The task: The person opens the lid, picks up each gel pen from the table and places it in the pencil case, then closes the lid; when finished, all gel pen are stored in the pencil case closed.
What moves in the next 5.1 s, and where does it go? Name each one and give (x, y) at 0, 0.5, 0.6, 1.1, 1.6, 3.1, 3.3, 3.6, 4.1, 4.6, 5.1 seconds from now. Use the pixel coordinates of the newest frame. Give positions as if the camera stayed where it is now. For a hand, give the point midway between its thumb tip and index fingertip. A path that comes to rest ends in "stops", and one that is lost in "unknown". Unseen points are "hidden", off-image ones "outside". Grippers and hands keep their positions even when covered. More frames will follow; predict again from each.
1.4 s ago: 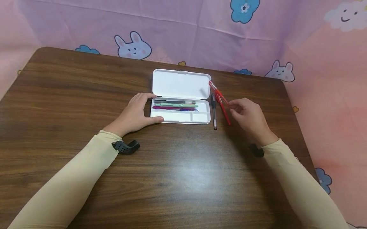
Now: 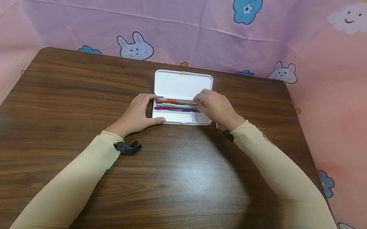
solid red gel pen: (225, 110) (225, 110) (225, 110) (224, 110) (224, 109) (184, 106) (179, 107) (178, 109) (179, 109) (184, 110) (184, 110)
right hand: (190, 103) (227, 106) (229, 109) (222, 117) (223, 117) (195, 111) (189, 111) (188, 111) (190, 110) (220, 104) (215, 118)

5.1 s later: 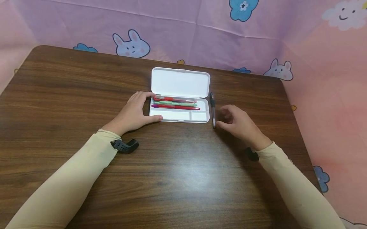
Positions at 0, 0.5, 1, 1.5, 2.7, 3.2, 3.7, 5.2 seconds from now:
white pencil case lid: (181, 83) (181, 83) (181, 83) (181, 83) (181, 83) (181, 83) (181, 83) (184, 96)
clear gel pen with black grip: (213, 110) (215, 108) (219, 111) (228, 106) (177, 98) (176, 100) stops
right hand: (213, 116) (212, 117) (226, 118) (235, 115) (191, 102) (188, 103) (191, 101) (207, 103)

